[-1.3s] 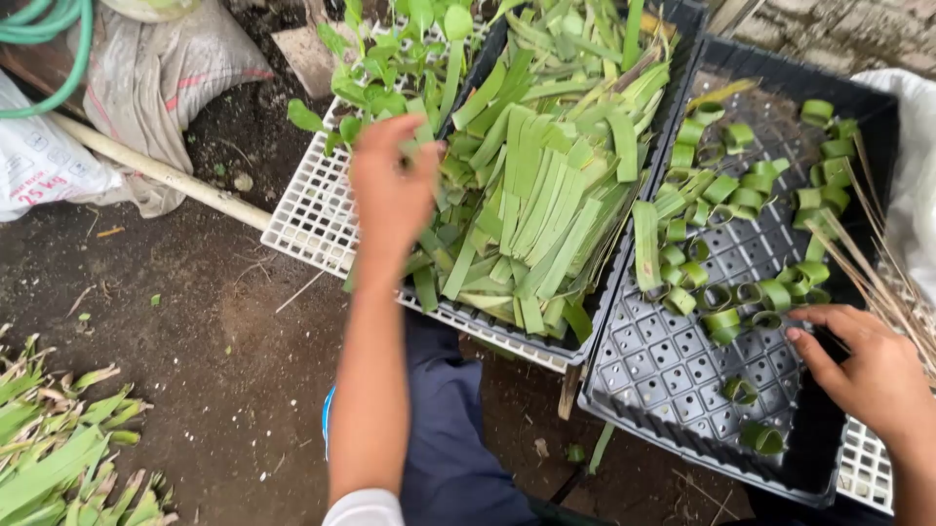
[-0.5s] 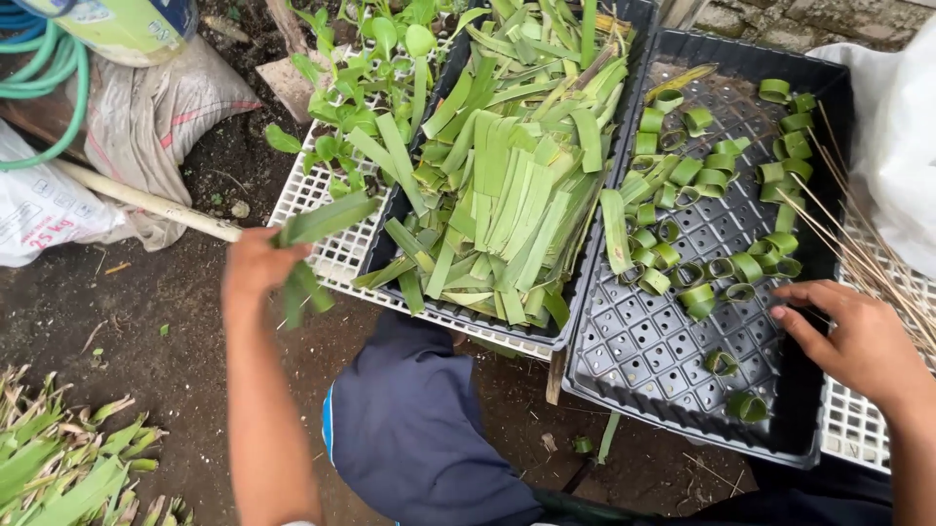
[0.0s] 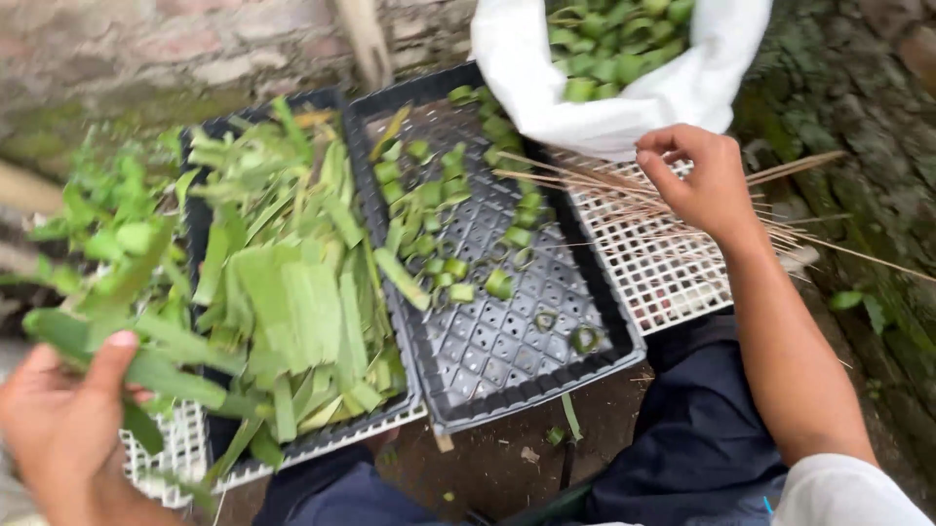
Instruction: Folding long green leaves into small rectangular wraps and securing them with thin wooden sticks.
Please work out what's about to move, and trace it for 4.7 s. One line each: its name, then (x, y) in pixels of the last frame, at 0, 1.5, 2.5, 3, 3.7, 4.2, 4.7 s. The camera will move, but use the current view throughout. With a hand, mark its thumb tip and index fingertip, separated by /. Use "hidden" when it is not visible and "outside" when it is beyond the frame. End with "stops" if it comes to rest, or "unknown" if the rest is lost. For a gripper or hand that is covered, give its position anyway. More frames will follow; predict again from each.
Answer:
long thin wooden stick: hidden (493, 280) (379, 269) (372, 284) (455, 308) (427, 311) (469, 318)
left hand: (126, 336)/(107, 338) (414, 296)/(424, 289) (139, 332)/(131, 330) (110, 353)/(106, 352) (433, 311)/(441, 317) (178, 313)/(180, 309) (236, 284)/(217, 289)
right hand: (644, 155)/(641, 147) (500, 278)/(500, 284) (524, 257)/(516, 252) (512, 266)/(517, 264) (475, 305)/(470, 308) (458, 301)/(451, 302) (474, 312)/(473, 305)

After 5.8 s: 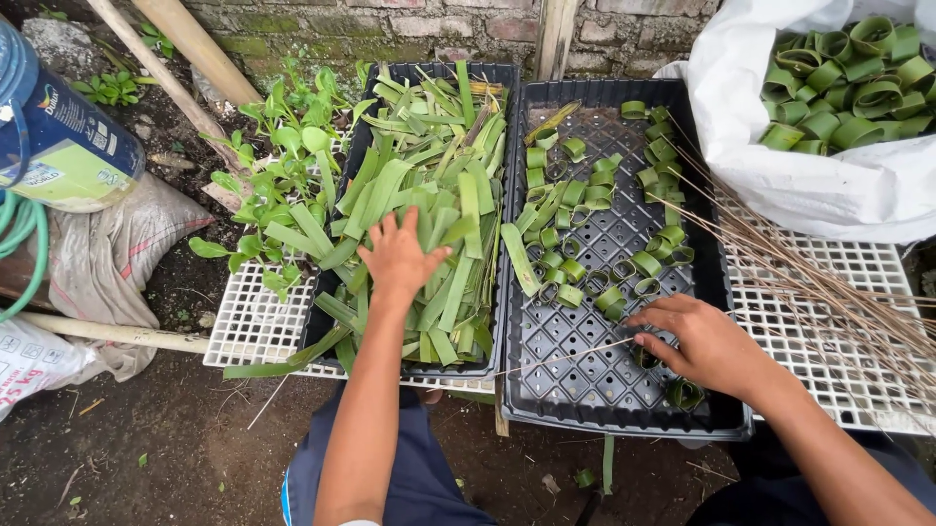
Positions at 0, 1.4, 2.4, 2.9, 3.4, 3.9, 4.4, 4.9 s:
stack of green leaf strips: hidden hidden hidden (423, 201) (422, 191) (441, 208) (423, 203) (446, 197)
left hand: (453, 250)/(416, 208) (397, 219)/(400, 213) (465, 242)/(453, 224) (453, 230)/(442, 224) (417, 208)/(414, 205) (456, 239)/(425, 214) (437, 226)/(400, 208) (453, 214)/(428, 200)
right hand: (635, 341)/(627, 324) (637, 343)/(630, 326) (636, 342)/(627, 325) (651, 338)/(650, 331) (658, 346)/(657, 337) (520, 215)/(492, 169) (599, 285)/(572, 268) (666, 500)/(626, 461)

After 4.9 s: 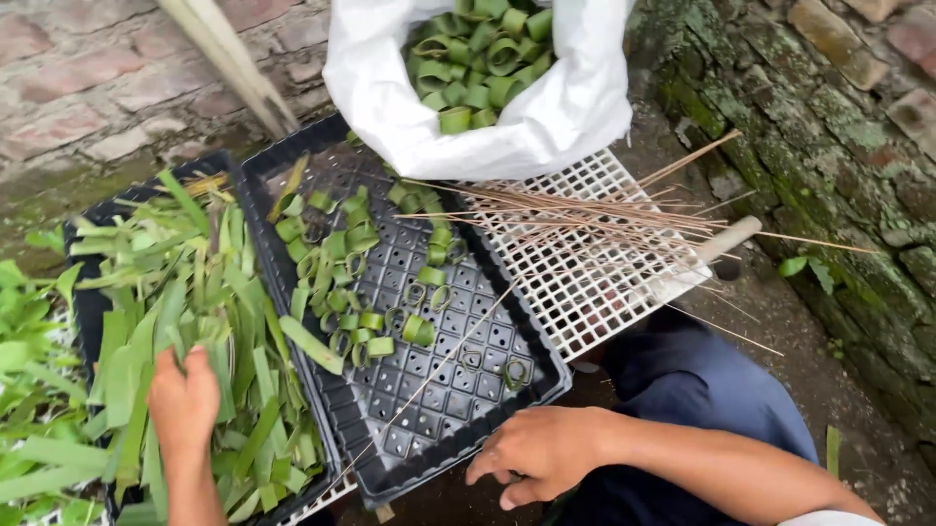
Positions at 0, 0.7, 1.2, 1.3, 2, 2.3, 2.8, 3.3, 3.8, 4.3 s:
stack of green leaf strips: (183, 333) (208, 334) hidden hidden hidden hidden hidden hidden hidden hidden
left hand: (195, 348)/(170, 343) (233, 324)/(185, 341) (205, 360)/(178, 359) (205, 374)/(180, 375) (272, 412)/(262, 428) (401, 288)/(382, 300) (333, 294)/(333, 291) (288, 264)/(239, 258) (245, 293)/(211, 272) (325, 274)/(315, 278)
right hand: (504, 505)/(469, 484) (546, 517)/(504, 498) (555, 515)/(509, 494) (556, 515)/(510, 493) (540, 518)/(499, 494) (522, 512)/(488, 489) (513, 517)/(482, 503) (499, 518)/(476, 497) (496, 501)/(467, 494) (496, 515)/(477, 502)

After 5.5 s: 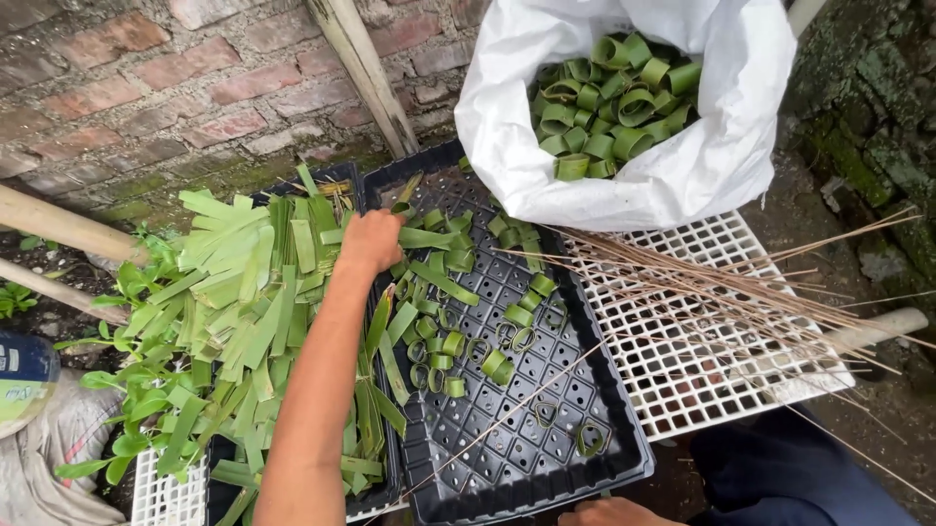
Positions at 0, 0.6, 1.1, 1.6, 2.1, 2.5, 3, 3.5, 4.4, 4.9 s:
long thin wooden stick: (512, 411) (512, 411) (512, 411) (512, 411) (492, 386) (654, 307) hidden hidden hidden hidden
few long green leaf strips: (398, 237) (306, 206) hidden hidden hidden hidden hidden hidden hidden hidden
short thin wooden stick: hidden hidden hidden hidden hidden hidden (527, 270) (418, 357) (389, 413) (397, 449)
left hand: (391, 250)/(395, 237) (292, 245)/(287, 216) (372, 323)/(360, 297) (441, 374)/(432, 350) (425, 415)/(438, 401) (372, 390)/(383, 377) (401, 391)/(407, 378) (389, 375)/(377, 334) (388, 384)/(393, 382) (446, 404)/(449, 404)
right hand: outside outside outside outside (503, 388)/(505, 388) (684, 318)/(678, 301) (582, 261)/(580, 259) (520, 302)/(519, 295) (507, 348)/(504, 345) (461, 403)/(456, 396)

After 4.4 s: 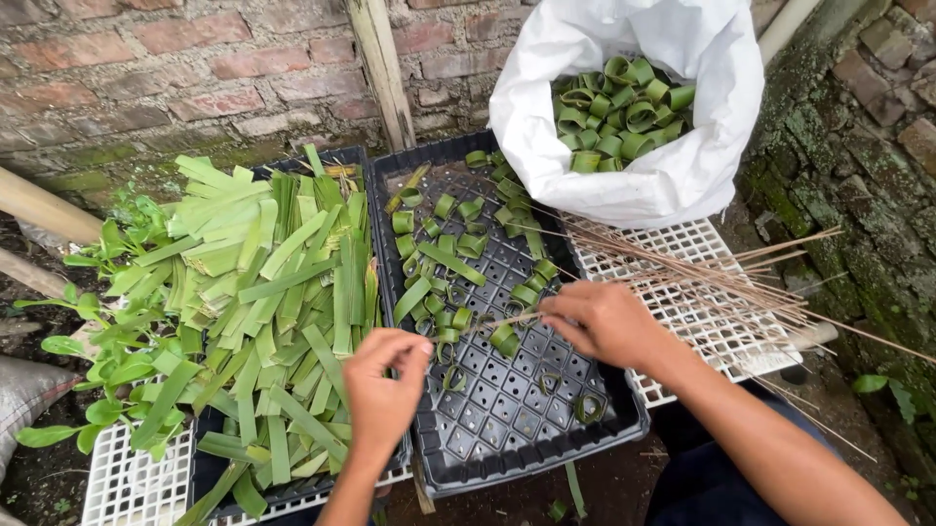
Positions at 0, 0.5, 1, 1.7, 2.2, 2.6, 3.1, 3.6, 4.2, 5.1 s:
short thin wooden stick: (515, 319) (515, 354) (521, 358) hidden hidden hidden hidden (500, 401) stops
green leaf strip for a wrap: hidden hidden hidden hidden hidden (260, 291) (334, 293) (414, 294) (465, 367) (483, 371)
left hand: (426, 346)/(432, 345) (480, 368)/(484, 368) (353, 312)/(350, 309) (295, 333)/(293, 319) (254, 291)/(229, 294) (208, 276)/(192, 269) (403, 344)/(407, 332) (448, 379)/(450, 344) (462, 353)/(460, 346) (469, 368)/(473, 353)
right hand: (543, 314)/(536, 314) (498, 366)/(490, 361) (515, 356)/(517, 356) (528, 348)/(535, 356) (527, 355)/(541, 361) (541, 357)/(548, 356) (540, 365)/(485, 348) (480, 368)/(473, 360) (503, 372)/(482, 349) (488, 397)/(500, 408)

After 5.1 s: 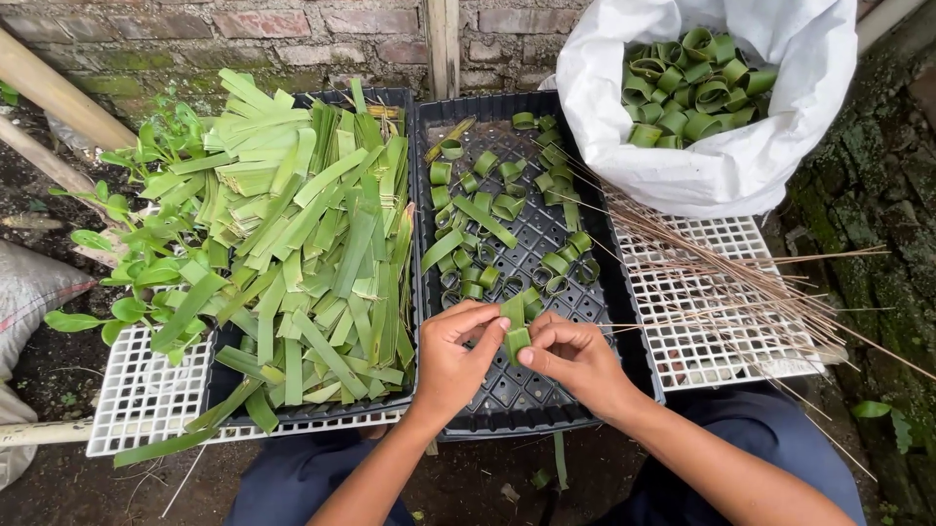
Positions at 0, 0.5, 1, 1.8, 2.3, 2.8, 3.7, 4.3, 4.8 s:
short thin wooden stick: (585, 327) (585, 327) (585, 327) (585, 327) (590, 313) (543, 306) (541, 318) (558, 311) (552, 326)
green leaf strip for a wrap: (516, 326) (532, 342) (530, 346) (520, 330) (507, 296) (426, 287) (487, 322) (495, 328) (492, 332)
left hand: (504, 320)/(511, 307) (509, 334)/(530, 332) (511, 342)/(532, 342) (523, 342)/(522, 343) (510, 320)/(508, 301) (425, 300)/(427, 288) (490, 340)/(494, 326) (498, 351)/(501, 329) (494, 349)/(501, 328)
right hand: (517, 352)/(527, 365) (523, 351)/(531, 361) (532, 336)/(528, 356) (529, 348)/(521, 344) (519, 304)/(523, 315) (459, 306)/(463, 304) (522, 341)/(509, 341) (519, 343)/(517, 351) (515, 345)/(517, 358)

